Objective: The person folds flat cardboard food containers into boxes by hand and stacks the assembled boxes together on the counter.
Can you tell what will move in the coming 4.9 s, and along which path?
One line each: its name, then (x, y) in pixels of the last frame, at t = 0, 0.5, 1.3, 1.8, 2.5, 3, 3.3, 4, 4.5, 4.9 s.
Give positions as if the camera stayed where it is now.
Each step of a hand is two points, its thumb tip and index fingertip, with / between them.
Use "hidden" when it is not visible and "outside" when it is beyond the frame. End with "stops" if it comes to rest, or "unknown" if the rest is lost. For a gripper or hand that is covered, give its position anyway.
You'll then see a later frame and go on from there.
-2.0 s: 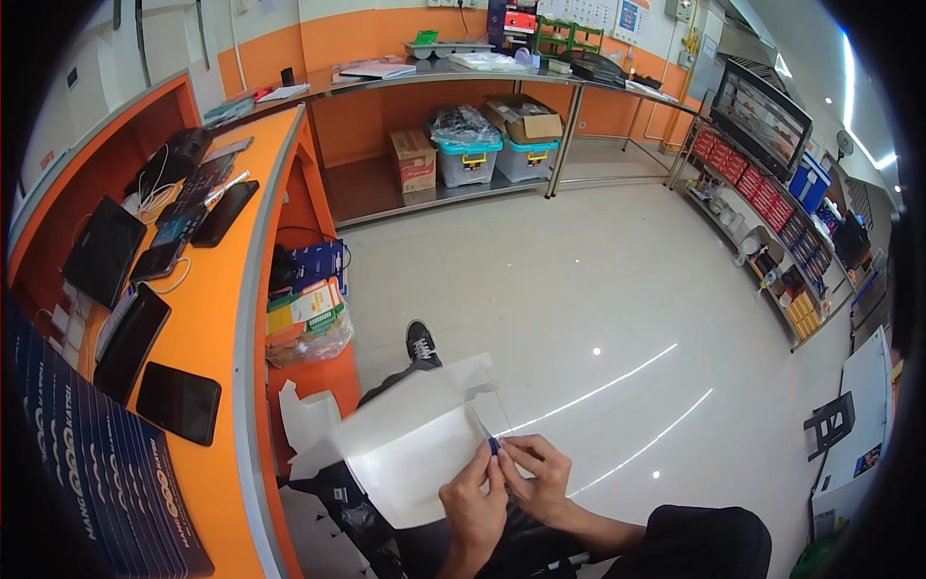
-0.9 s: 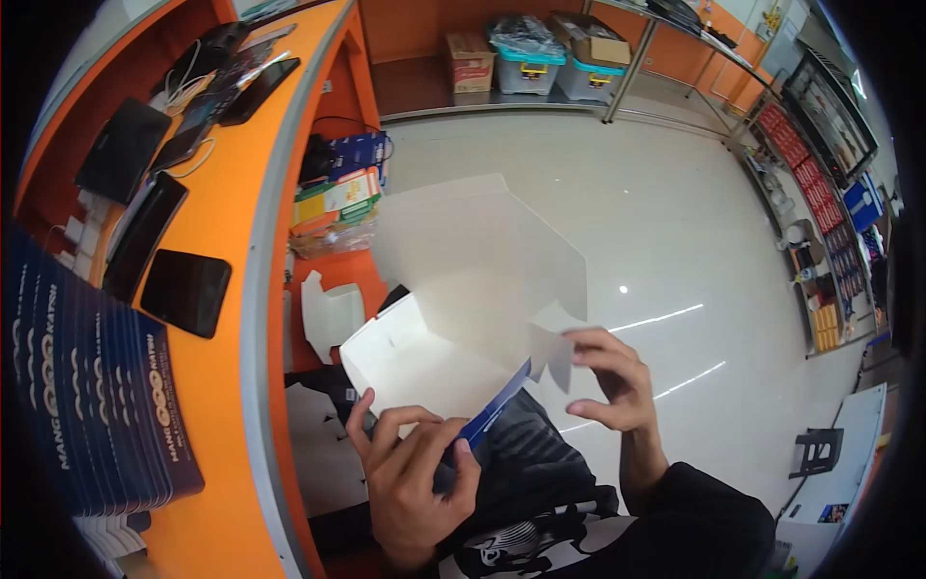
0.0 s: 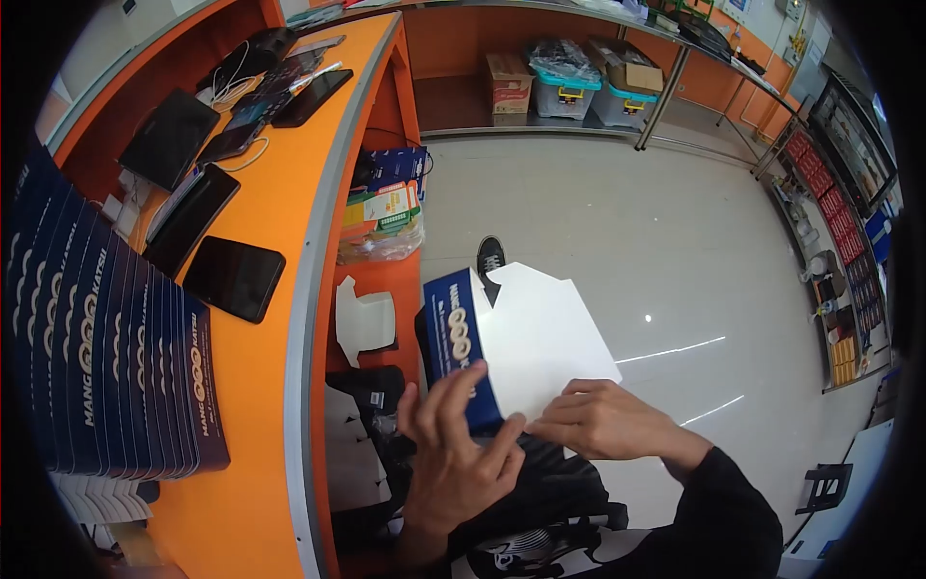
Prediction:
navy and orange cardboard food box, white inside: (506, 345) (496, 343) (535, 340) (541, 350) (455, 319) (543, 332) (541, 330) (536, 401) (510, 387) (416, 303)
left hand: (500, 442)/(508, 428) (485, 418)/(423, 366) (504, 424)/(468, 377) (519, 419)/(470, 389) (469, 401)/(399, 399) (544, 422)/(467, 417) (511, 426)/(420, 393) (492, 422)/(483, 386) (447, 391)/(420, 354) (374, 326)/(396, 324)
right hand: (562, 442)/(531, 426) (518, 424)/(513, 414) (523, 421)/(524, 407) (528, 426)/(521, 415) (561, 511)/(552, 499) (563, 412)/(539, 397) (575, 385)/(567, 361) (607, 364)/(593, 340) (585, 341)/(554, 334) (549, 383)/(529, 374)

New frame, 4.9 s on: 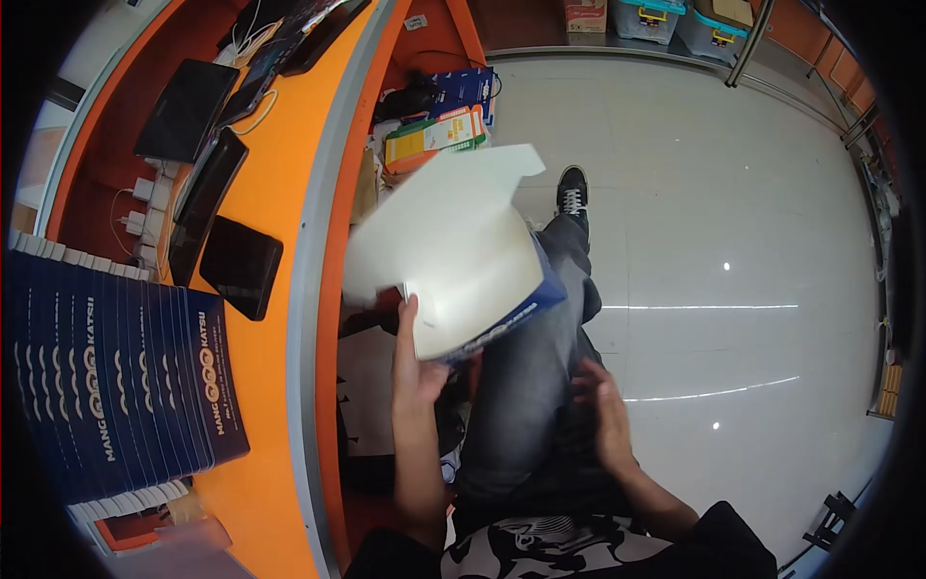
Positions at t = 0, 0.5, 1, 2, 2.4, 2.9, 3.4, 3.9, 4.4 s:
navy and orange cardboard food box, white inside: (460, 268) (403, 249) (410, 257) (432, 248) (424, 242) (425, 241) (444, 238) (428, 237) (451, 252)
left hand: (407, 299)/(438, 289) (404, 263)/(402, 274) (419, 268)/(412, 290) (428, 268)/(434, 271) (423, 274)/(427, 275) (421, 262)/(431, 264) (430, 259)/(437, 268) (428, 261)/(427, 272) (405, 288)/(410, 285)
right hand: (604, 383)/(586, 362) (587, 369)/(575, 367) (582, 355)/(571, 361) (576, 357)/(570, 360) (577, 358)/(569, 362) (577, 357)/(570, 361) (576, 356)/(569, 359) (576, 351)/(570, 356) (565, 374)/(553, 349)

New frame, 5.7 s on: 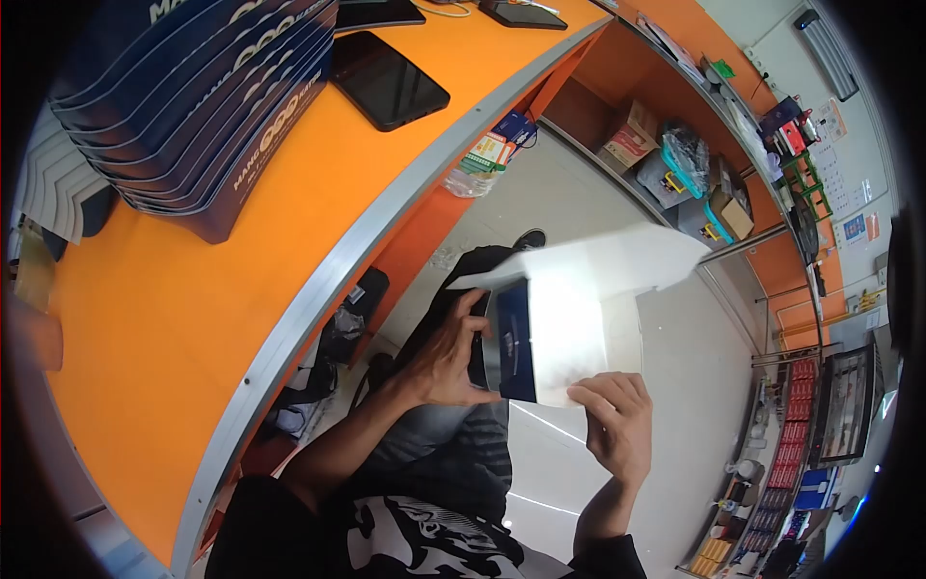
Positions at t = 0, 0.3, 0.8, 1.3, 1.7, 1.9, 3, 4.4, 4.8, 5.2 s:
navy and orange cardboard food box, white inside: (572, 318) (559, 320) (554, 306) (552, 311) (556, 319) (552, 322) (546, 350) (587, 303) (586, 300) (588, 296)
navy and orange cardboard food box, white inside: (485, 345) (480, 347) (476, 344) (473, 341) (480, 333) (472, 332) (458, 346) (506, 287) stops
left hand: (498, 396)/(485, 329) (494, 393)/(480, 329) (496, 389)/(479, 321) (495, 386)/(481, 324) (492, 385)/(489, 349) (492, 383)/(484, 335) (491, 386)/(488, 304) (519, 343)/(489, 276) (515, 358)/(494, 280) (510, 364)/(495, 278)
right hand: (590, 407)/(575, 394) (577, 397)/(564, 379) (510, 378)/(513, 371) (498, 379)/(510, 366) (494, 375)/(507, 364) (488, 378)/(500, 368) (622, 328)/(620, 325) (532, 370)/(550, 366) (522, 366)/(542, 364) (514, 358)/(537, 358)

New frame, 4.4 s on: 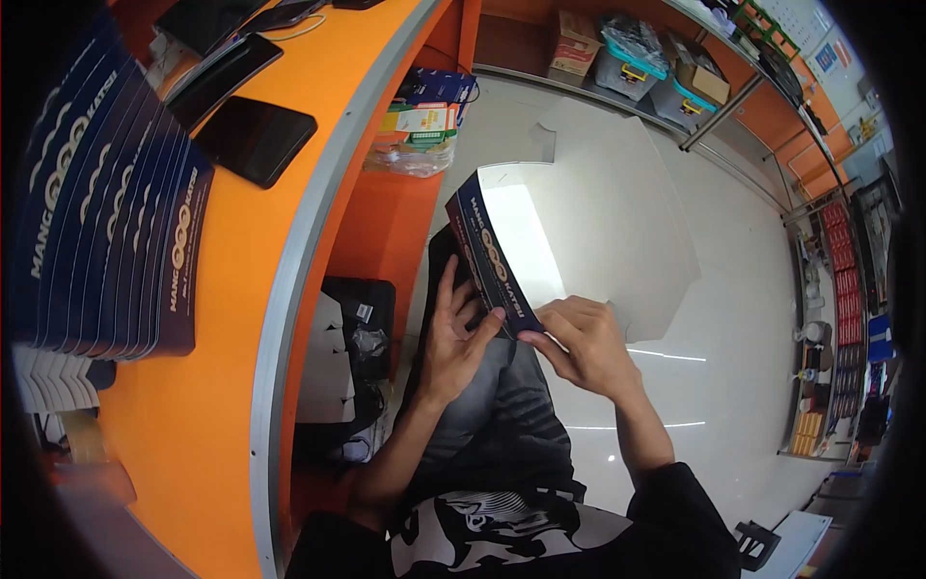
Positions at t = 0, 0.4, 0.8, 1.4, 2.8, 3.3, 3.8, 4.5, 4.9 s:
navy and orange cardboard food box, white inside: (557, 246) (553, 244) (553, 239) (553, 241) (534, 307) (539, 313) (544, 313) (564, 334) (546, 326)
navy and orange cardboard food box, white inside: (472, 261) (468, 261) (467, 259) (471, 263) (470, 335) (480, 336) (485, 339) (547, 288) (528, 286)
left hand: (502, 314)/(451, 257) (503, 332)/(457, 259) (499, 340)/(457, 257) (498, 337)/(458, 259) (460, 351)/(425, 258) (501, 343)/(479, 278) (493, 347)/(476, 281) (518, 377)/(487, 290) (503, 365)/(469, 281)
right hand: (521, 340)/(539, 329) (511, 338)/(530, 329) (499, 334)/(521, 326) (500, 340)/(522, 337) (495, 390)/(520, 351) (505, 392)/(516, 383) (516, 381)/(531, 380) (494, 378)/(538, 342) (495, 392)/(499, 363)

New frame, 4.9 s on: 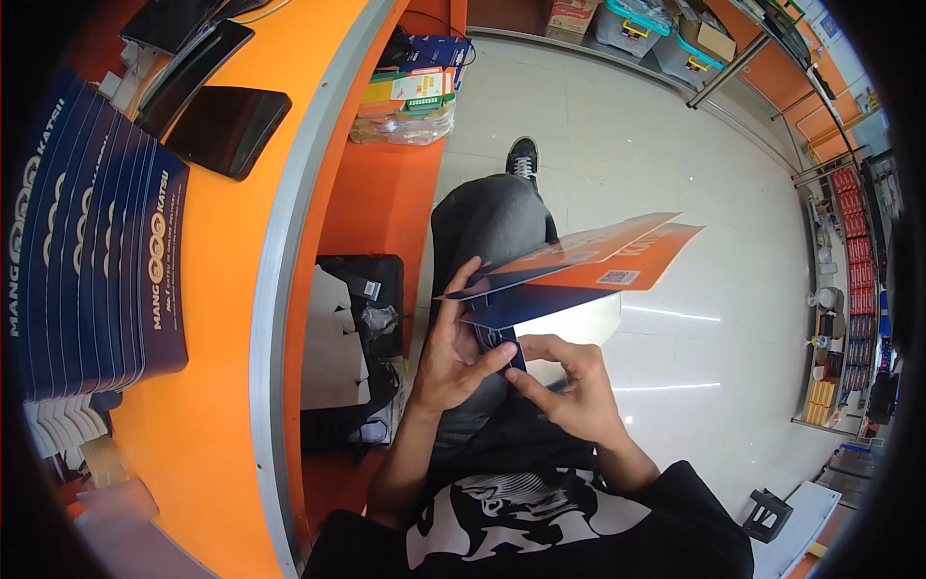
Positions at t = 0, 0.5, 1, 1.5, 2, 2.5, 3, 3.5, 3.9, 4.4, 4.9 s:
navy and orange cardboard food box, white inside: (564, 304) (551, 283) (543, 266) (529, 255) (514, 240) (534, 264) (534, 268) (542, 266) (541, 251) (519, 221) (519, 213)
navy and orange cardboard food box, white inside: (543, 261) (478, 311) (469, 312) (447, 291) (446, 301) (459, 302) (457, 295) (481, 313) (468, 302) (463, 293) (462, 279)
left hand: (518, 350)/(476, 258) (511, 341)/(463, 260) (500, 340)/(454, 261) (468, 306)/(442, 244) (456, 300)/(436, 244) (485, 324)/(436, 247) (486, 321)/(436, 244) (512, 331)/(445, 247) (517, 326)/(444, 244) (487, 304)/(433, 245) (468, 286)/(447, 244)
right hand: (511, 379)/(514, 347) (516, 372)/(521, 361) (517, 368)/(512, 356) (573, 352)/(563, 335) (580, 347)/(570, 326) (615, 234)/(619, 225) (612, 225)/(618, 215) (538, 292)/(565, 251) (499, 299)/(506, 286) (509, 356)/(524, 313) (522, 342)/(503, 318)

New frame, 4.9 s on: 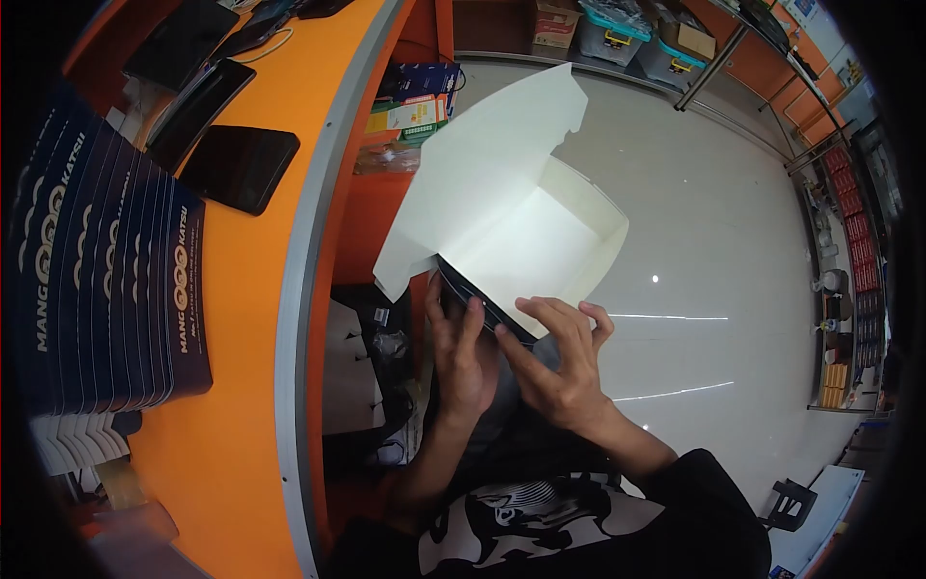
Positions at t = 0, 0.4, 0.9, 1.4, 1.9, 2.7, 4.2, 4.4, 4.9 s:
navy and orange cardboard food box, white inside: (514, 232) (513, 227) (498, 219) (509, 215) (512, 230) (543, 299) (533, 208) (525, 195) (547, 192)
navy and orange cardboard food box, white inside: (466, 297) (472, 298) (489, 309) (549, 315) (537, 331) hidden (535, 318) (549, 307) (504, 279)
left hand: (472, 302)/(450, 265) (474, 302)/(452, 272) (461, 295)/(450, 265) (430, 301)/(470, 277) (416, 292)/(462, 271) (453, 298)/(459, 276) (468, 280)/(428, 223) (535, 294)/(440, 214) (526, 300)/(452, 218)
right hand: (526, 350)/(506, 329) (529, 342)/(512, 324) (521, 343)/(552, 301) (511, 353)/(629, 217) (560, 318)/(614, 225) (606, 241)/(586, 249) (634, 238)/(616, 219) (633, 261)/(643, 230) (549, 293)/(560, 276)

